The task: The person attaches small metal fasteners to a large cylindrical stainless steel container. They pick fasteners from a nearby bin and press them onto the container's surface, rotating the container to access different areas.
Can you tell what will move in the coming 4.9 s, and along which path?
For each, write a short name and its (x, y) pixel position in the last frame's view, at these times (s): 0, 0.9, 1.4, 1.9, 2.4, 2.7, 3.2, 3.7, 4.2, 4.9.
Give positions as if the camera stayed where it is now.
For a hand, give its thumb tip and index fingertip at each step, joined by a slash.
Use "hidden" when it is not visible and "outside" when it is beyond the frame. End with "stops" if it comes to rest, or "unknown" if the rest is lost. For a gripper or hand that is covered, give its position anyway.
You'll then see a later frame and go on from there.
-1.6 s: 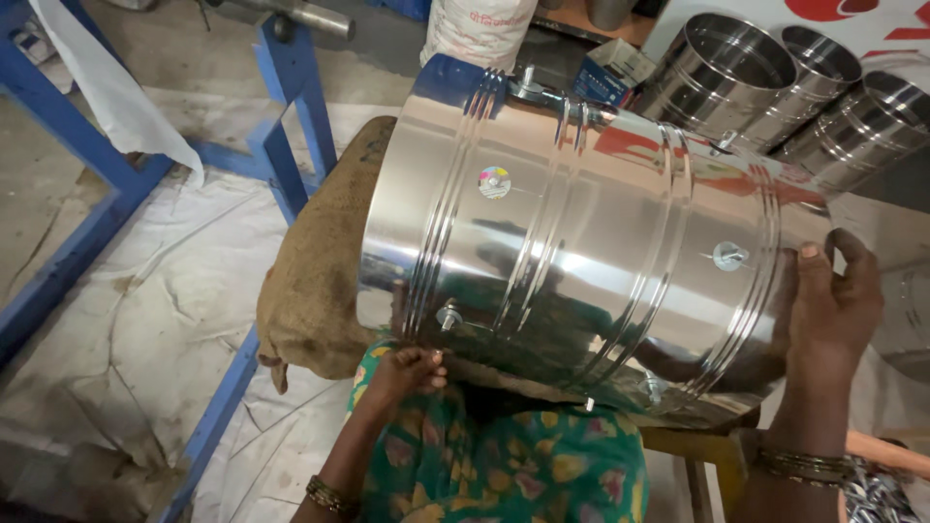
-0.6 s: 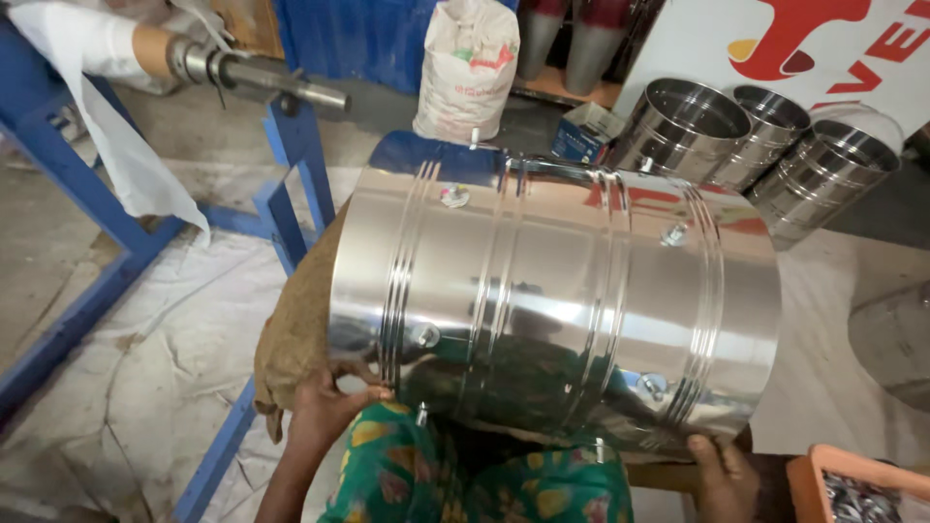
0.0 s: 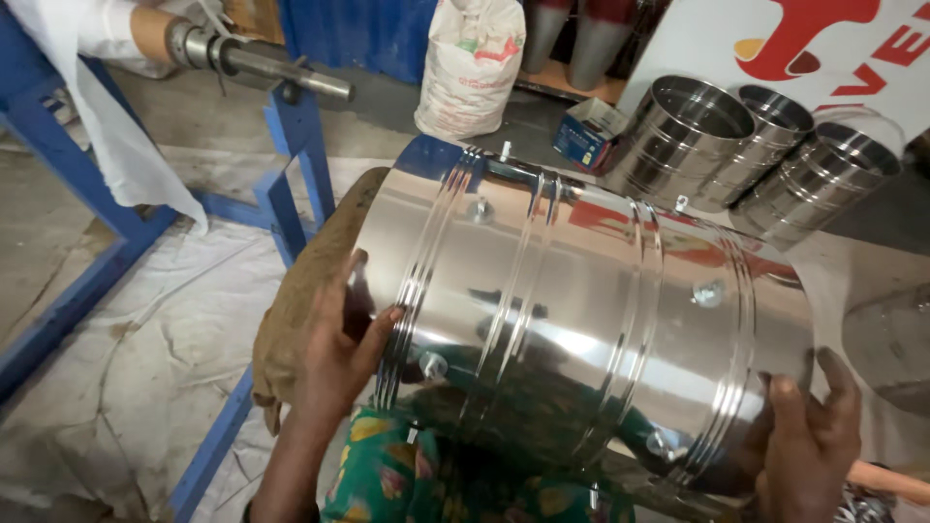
large stainless steel drum with fasteners: (581, 320) (578, 313) (576, 313) (574, 310) (563, 296) (556, 285) (538, 283) (550, 283) (539, 293) (526, 335)
left hand: (396, 308)/(356, 252) (442, 400)/(423, 395) (447, 396)/(422, 406) (449, 395)/(422, 404) (414, 376)/(427, 395) (406, 373)/(415, 392) (386, 367)/(394, 390) (372, 351)/(370, 359) (363, 361)/(362, 346) (324, 310)/(316, 291)
right hand: (787, 385)/(806, 361) (800, 294)/(803, 282) (793, 290)/(795, 277) (793, 289)/(795, 277) (787, 278)/(792, 265) (782, 269)/(786, 256) (772, 264)/(782, 249) (774, 274)/(819, 249) (692, 478)/(688, 466) (762, 492)/(743, 490)

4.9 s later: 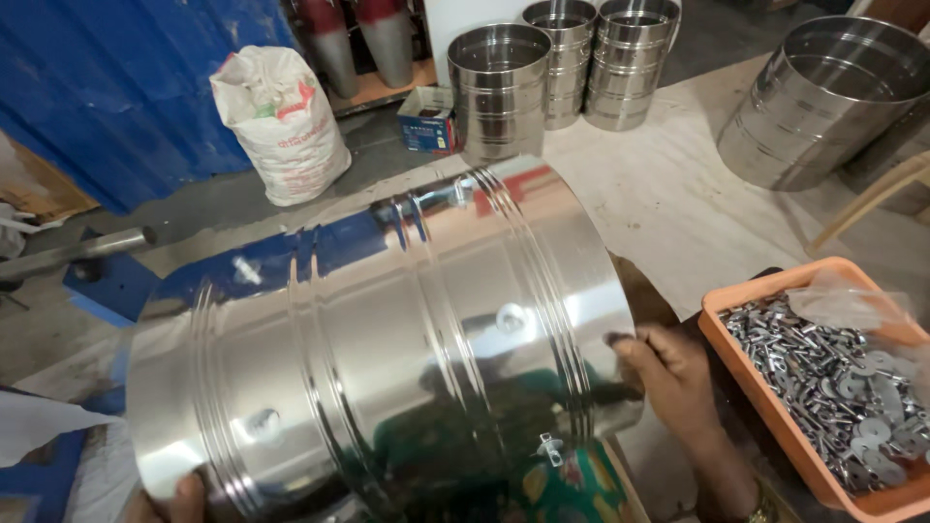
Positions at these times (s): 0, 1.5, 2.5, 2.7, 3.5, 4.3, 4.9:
large stainless steel drum with fasteners: (385, 349) (389, 300) (400, 287) (401, 284) (406, 317) (407, 316) (397, 295)
left hand: (197, 452)/(183, 439) (295, 364)/(285, 365) (298, 452)/(232, 443) (309, 436)/(276, 422) (295, 356)/(223, 320) (312, 304)/(283, 304) (305, 296)/(276, 293)
right hand: (622, 344)/(613, 351) (575, 202)/(570, 205) (585, 286)/(585, 280) (589, 339)/(585, 347) (581, 239)/(599, 207) (499, 232)/(512, 218) (508, 224)/(499, 208)

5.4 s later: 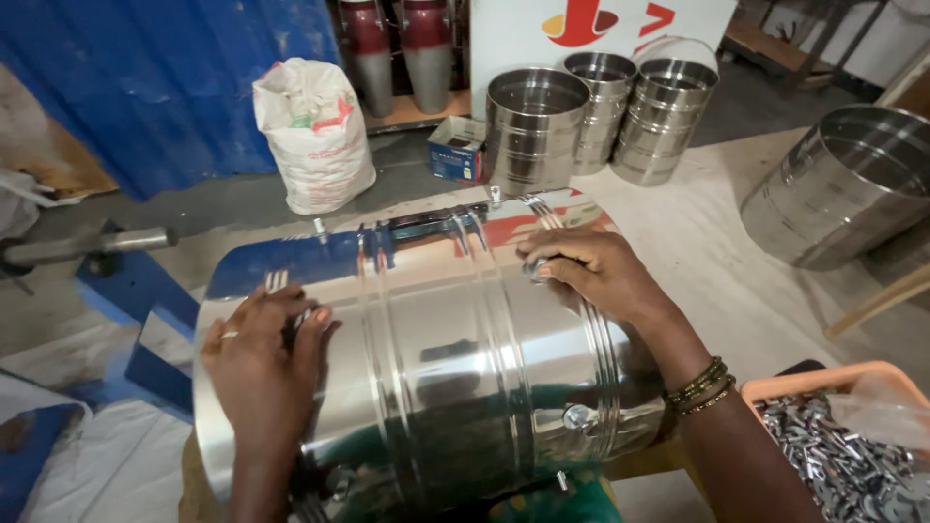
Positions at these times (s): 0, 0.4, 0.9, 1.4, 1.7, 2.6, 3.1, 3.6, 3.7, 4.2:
large stainless steel drum with fasteners: (429, 356) (432, 364) (453, 357) (461, 360) (466, 358) (465, 357) (475, 360) (488, 347) (487, 356) (474, 341)
left hand: (323, 315)/(307, 311) (336, 312)/(313, 308) (356, 301)/(314, 302) (341, 284)/(318, 293) (337, 280)/(320, 294) (349, 278)/(332, 296) (348, 280)/(332, 286) (368, 282)/(330, 269) (371, 282)/(333, 272) (374, 294)/(341, 306)
right hand: (543, 266)/(527, 252) (549, 260)/(540, 249) (566, 244)/(577, 255) (548, 224)/(561, 216) (551, 224)/(570, 232) (543, 229)/(568, 240) (557, 230)/(554, 228) (564, 217)/(592, 225) (559, 222)/(587, 224) (576, 243)/(586, 239)

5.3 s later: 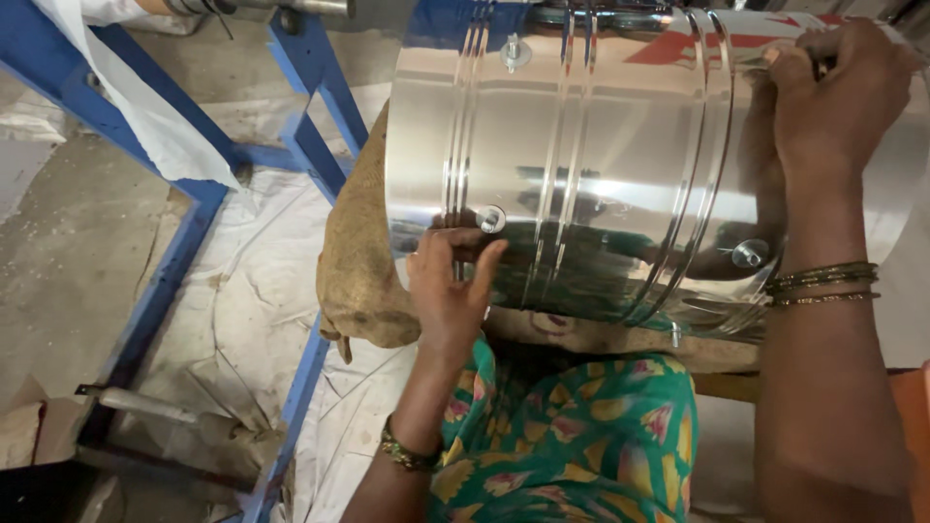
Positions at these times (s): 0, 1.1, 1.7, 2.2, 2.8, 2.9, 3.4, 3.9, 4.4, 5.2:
large stainless steel drum with fasteners: (647, 163) (641, 156) (614, 182) (620, 195) (593, 168) (595, 169) (597, 159) (595, 158) (603, 178) (618, 168)
left hand: (499, 244)/(476, 242) (453, 170)/(398, 142) (409, 299)/(418, 286) (391, 308)/(402, 293) (394, 213)/(376, 227) (390, 212)/(374, 223) (396, 228)/(394, 220) (398, 230)/(394, 229) (393, 301)/(401, 302) (408, 243)/(394, 253)
right hand: (791, 74)/(806, 66) (815, 111)/(853, 64) (874, 312)/(898, 292) (895, 354)/(855, 342) (848, 247)/(916, 191) (834, 218)/(897, 154) (791, 176)/(792, 150) (787, 165)/(794, 161) (852, 284)/(896, 269) (891, 261)/(881, 249)

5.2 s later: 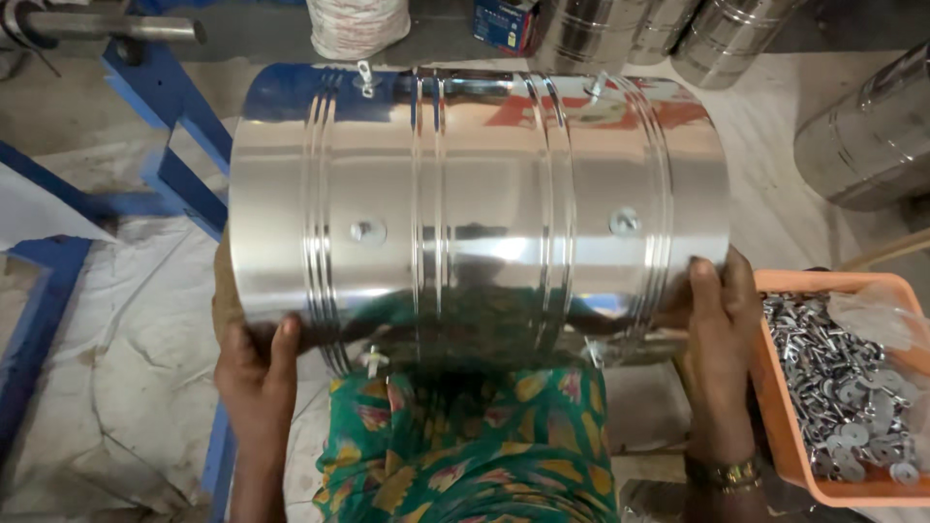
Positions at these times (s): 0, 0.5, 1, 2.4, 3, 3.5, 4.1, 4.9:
large stainless steel drum with fasteners: (480, 218) (472, 215) (459, 194) (439, 227) (429, 228) (463, 213) (475, 223) (468, 227)
left hand: (287, 323)/(274, 335) (287, 311)/(257, 292) (278, 319)/(264, 316) (272, 323)/(223, 286) (271, 323)/(235, 286) (277, 361)/(287, 354) (244, 343)/(264, 345) (328, 363)/(304, 357)
right hand: (699, 265)/(692, 255) (607, 220)/(602, 186) (617, 208)/(605, 189) (584, 379)/(599, 362) (590, 362)/(618, 372) (672, 364)/(679, 349) (680, 357)/(685, 344) (599, 358)/(614, 342)

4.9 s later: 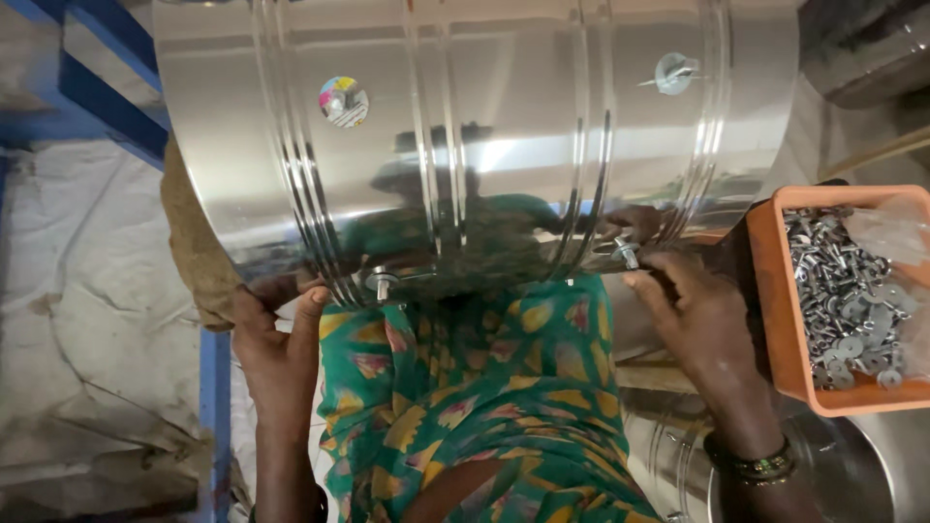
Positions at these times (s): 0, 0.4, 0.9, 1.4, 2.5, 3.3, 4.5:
large stainless steel drum with fasteners: (480, 123) (470, 131) (495, 130) (501, 137) (494, 132) (489, 116) (517, 107)
left hand: (323, 291)/(294, 286) (322, 290)/(295, 284) (330, 288)/(302, 280) (336, 287)/(304, 276) (326, 298)/(323, 293) (305, 304)/(308, 289) (399, 212)/(360, 213)
right hand: (630, 275)/(646, 257) (611, 259)/(633, 282) (625, 264)/(614, 272) (595, 290)/(594, 280) (571, 275)/(563, 286) (665, 270)/(672, 248) (774, 110)/(755, 112)

